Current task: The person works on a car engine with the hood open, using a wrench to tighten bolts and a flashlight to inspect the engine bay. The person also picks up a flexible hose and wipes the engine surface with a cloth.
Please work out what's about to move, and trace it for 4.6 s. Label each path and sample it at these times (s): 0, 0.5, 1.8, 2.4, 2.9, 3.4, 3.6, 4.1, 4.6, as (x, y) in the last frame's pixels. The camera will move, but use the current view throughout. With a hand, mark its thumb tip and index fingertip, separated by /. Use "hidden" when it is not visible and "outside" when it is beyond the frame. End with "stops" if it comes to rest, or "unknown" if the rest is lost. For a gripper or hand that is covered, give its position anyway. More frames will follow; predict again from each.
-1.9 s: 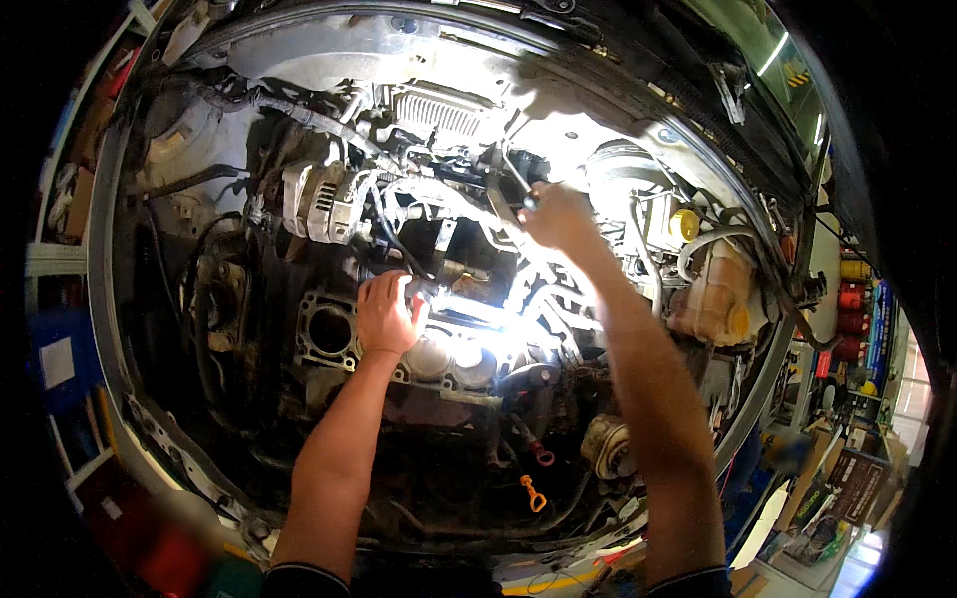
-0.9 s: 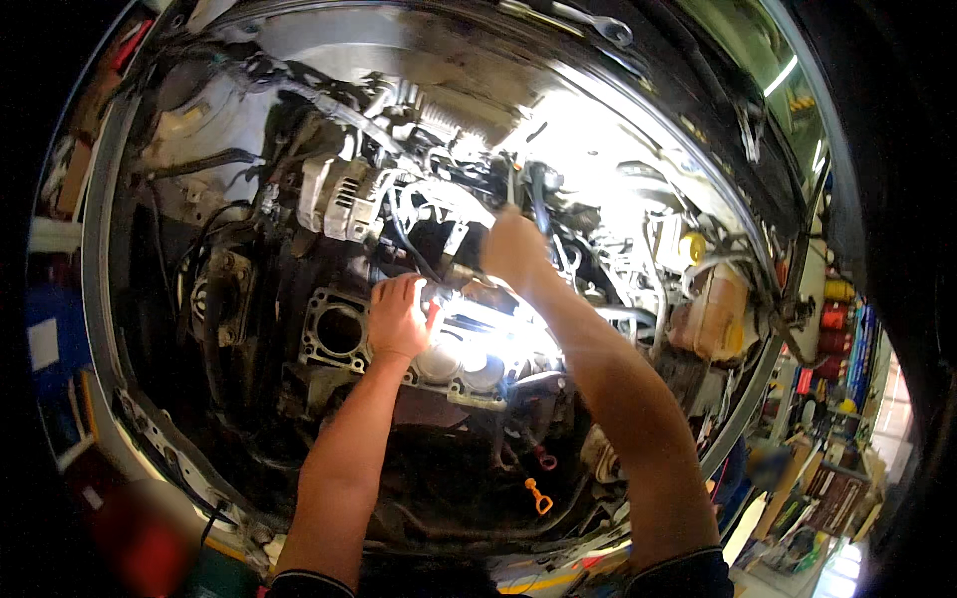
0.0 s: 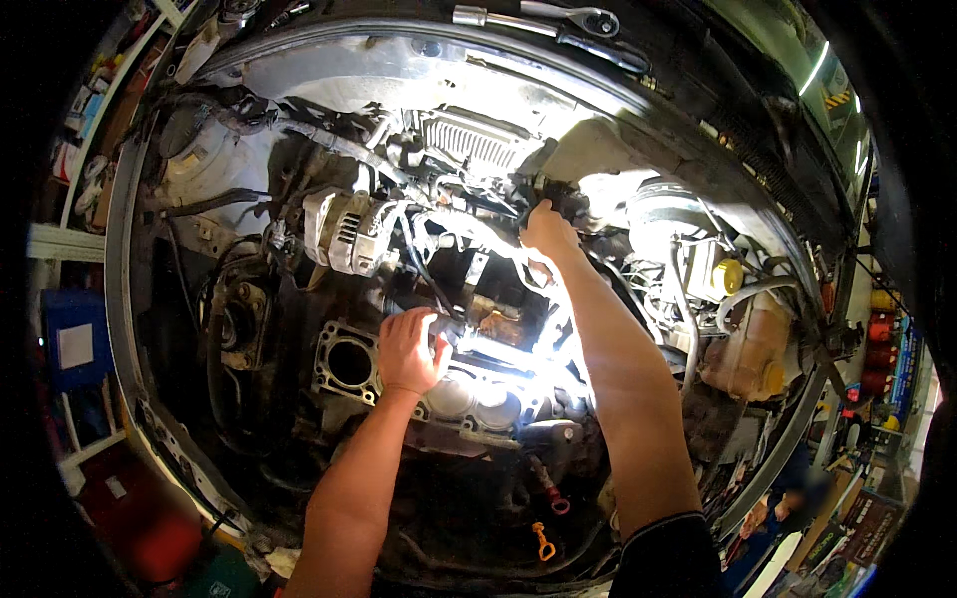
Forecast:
long screwdriver with dark handle: hidden hidden (692, 300) (735, 546) outside outside outside outside outside
short curved black hose: (532, 224) (540, 224) (707, 264) (675, 526) outside outside outside outside outside
left hand: (439, 338)/(432, 315) (438, 336)/(433, 316) (448, 327)/(436, 311) outside/(425, 592) outside (379, 596)/(377, 585) outside/(397, 592) outside/(411, 593) outside
right hand: (529, 232)/(544, 214) (531, 245)/(545, 257) (643, 336)/(663, 296) (679, 547)/(684, 537) outside outside outside outside outside

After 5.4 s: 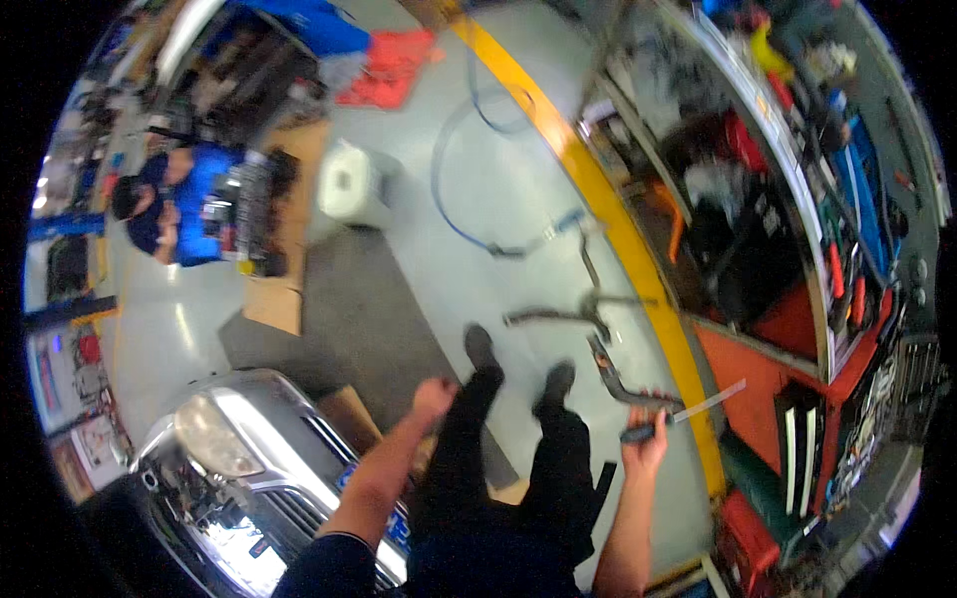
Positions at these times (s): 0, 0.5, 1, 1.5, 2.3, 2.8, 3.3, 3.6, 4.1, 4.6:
long screwdriver with dark handle: (674, 419) (659, 373) (670, 391) (400, 324) (122, 341) (109, 311) (115, 287) (128, 268) (138, 243) (148, 247)
short curved black hose: (624, 395) (615, 375) (607, 398) (438, 315) (185, 401) (164, 337) (159, 306) (161, 288) (165, 242) (171, 232)
long branched black hose: (588, 311) (588, 314) (568, 352) (339, 347) (147, 386) (142, 357) (132, 335) (128, 327) (123, 287) (126, 273)
left hand: (452, 386)/(448, 386) (546, 326)/(544, 308) (538, 387)/(528, 379) (337, 444)/(329, 427) (154, 435)/(157, 439) (135, 387)/(140, 390) (122, 359)/(125, 364) (114, 345)/(117, 350) (110, 303)/(112, 308) (111, 283)/(111, 288)
right hand: (664, 412)/(665, 393) (651, 373)/(654, 361) (652, 395)/(652, 376) (367, 359)/(372, 313) (121, 367)/(122, 361) (109, 330)/(111, 328) (115, 301)/(117, 299) (125, 276)/(128, 277) (136, 236)/(138, 239) (148, 237)/(149, 239)

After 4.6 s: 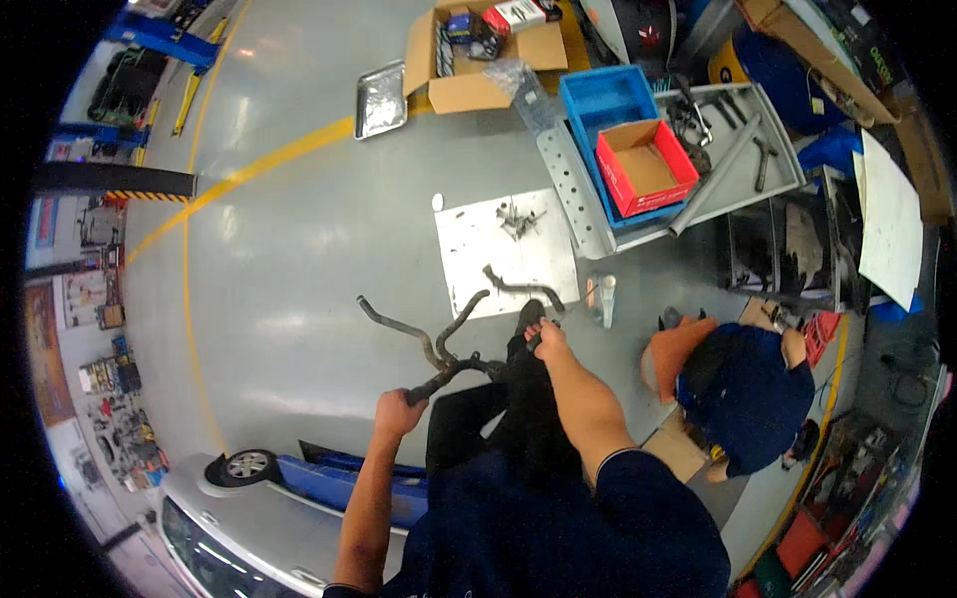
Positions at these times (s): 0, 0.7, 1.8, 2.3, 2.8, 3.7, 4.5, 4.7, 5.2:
long screwdriver with dark handle: (537, 339) (592, 430) (544, 484) (505, 508) (603, 551) (767, 555) (811, 521) (824, 516) hidden
short curved black hose: (523, 289) (507, 251) (507, 251) (507, 251) hidden hidden hidden hidden hidden
long branched black hose: (444, 363) (475, 308) (493, 277) stops
left hand: (427, 402)/(410, 403) (444, 334)/(430, 326) (407, 339)/(404, 335) (452, 373)/(446, 367) (638, 425)/(633, 423) (761, 554)/(756, 553) (809, 523)/(808, 519) (820, 521)/(822, 515) (859, 513)/(859, 515)
right hand: (540, 318)/(536, 320) (585, 418)/(582, 415) (528, 477)/(529, 473) (508, 506)/(507, 505) (588, 551)/(586, 548) (749, 568)/(747, 565) (750, 572)/(747, 571) (774, 577)/(772, 574) (776, 570)/(774, 567)

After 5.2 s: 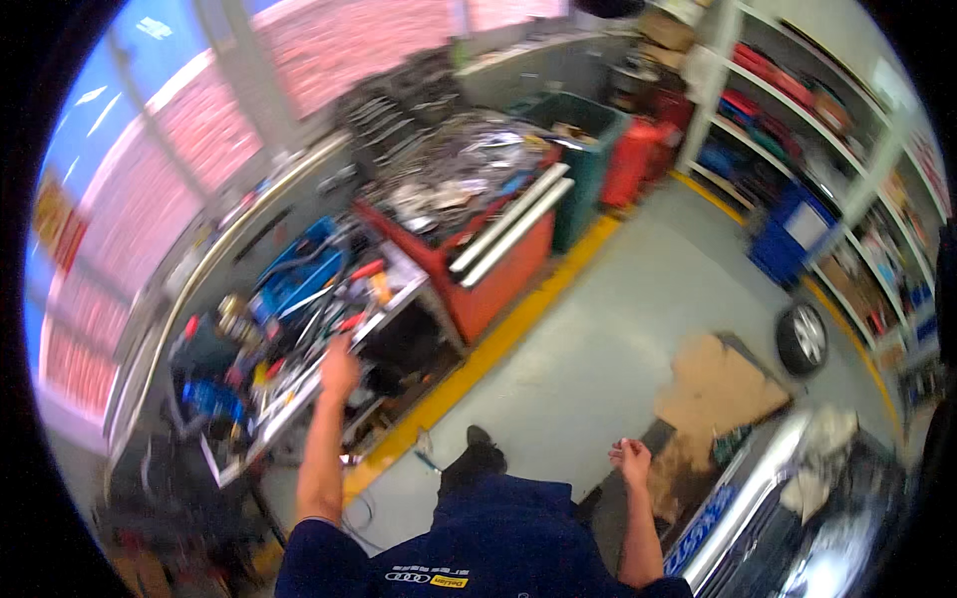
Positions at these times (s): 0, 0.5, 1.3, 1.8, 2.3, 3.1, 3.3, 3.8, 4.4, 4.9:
black handheld work light: (800, 564) (800, 564) (800, 564) (800, 564) (800, 564) (789, 562) (787, 561) (816, 546) (817, 561) (809, 577)
off-white cloth: (808, 490) (808, 490) (808, 490) (808, 490) (808, 490) (808, 490) (808, 490) (808, 490) (809, 462) (825, 511)
left hand: (343, 359)/(344, 340) (360, 322)/(355, 314) (650, 403)/(657, 399) (802, 482)/(803, 481) (807, 490)/(805, 486) (802, 489)/(805, 487) (802, 489)/(804, 487) (805, 492)/(805, 489) (810, 453)/(815, 447) (827, 507)/(832, 509)
right hand: (619, 438)/(615, 443) (554, 538)/(550, 539) (650, 545)/(645, 544) (645, 580)/(640, 577) (776, 571)/(774, 570) (781, 556)/(780, 568) (775, 559)/(776, 566) (813, 556)/(807, 547) (809, 555)/(805, 565) (806, 564)/(798, 578)

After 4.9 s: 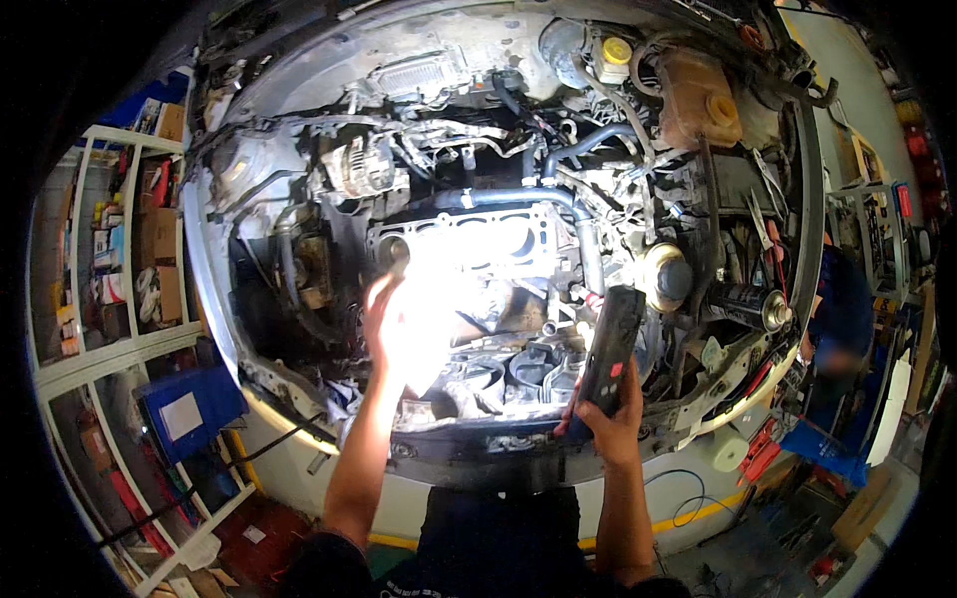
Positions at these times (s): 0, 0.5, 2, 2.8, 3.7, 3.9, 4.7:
black handheld work light: (607, 359) (610, 353) (581, 360) (567, 363) (524, 441) (536, 453) (550, 424)
off-white cloth: (423, 332) (488, 216) (376, 239) (426, 348) (414, 442) (421, 449) (408, 448)
left hand: (410, 307)/(404, 286) (501, 248)/(505, 225) (396, 260)/(374, 235) (442, 347)/(435, 348) (429, 468)/(413, 447) (409, 433)/(389, 412) (408, 410)/(406, 411)
right hand: (574, 405)/(604, 352) (577, 399)/(605, 350) (555, 410)/(581, 357) (543, 413)/(566, 356) (532, 453)/(530, 418) (544, 456)/(544, 432) (561, 424)/(560, 405)

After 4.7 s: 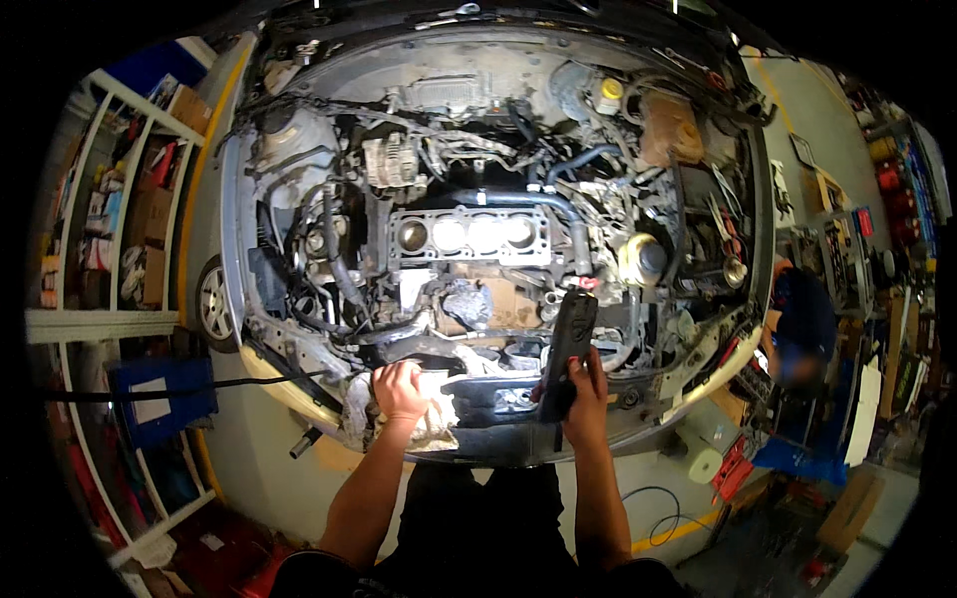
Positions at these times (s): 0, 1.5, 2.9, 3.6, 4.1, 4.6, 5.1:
black handheld work light: (567, 356) (397, 468) (201, 411) (213, 361) (222, 334) (183, 310) (188, 300)
left hand: (418, 372)/(416, 373) (413, 446)/(410, 430) (226, 444)/(229, 445) (202, 370)/(204, 366) (205, 253)/(211, 248) (252, 226)/(256, 223) (264, 232)/(273, 223)
right hand: (575, 358)/(571, 347) (398, 472)/(401, 457) (199, 419)/(209, 407) (207, 365)/(217, 355) (216, 337)/(230, 331) (177, 314)/(190, 310) (182, 302)/(195, 299)

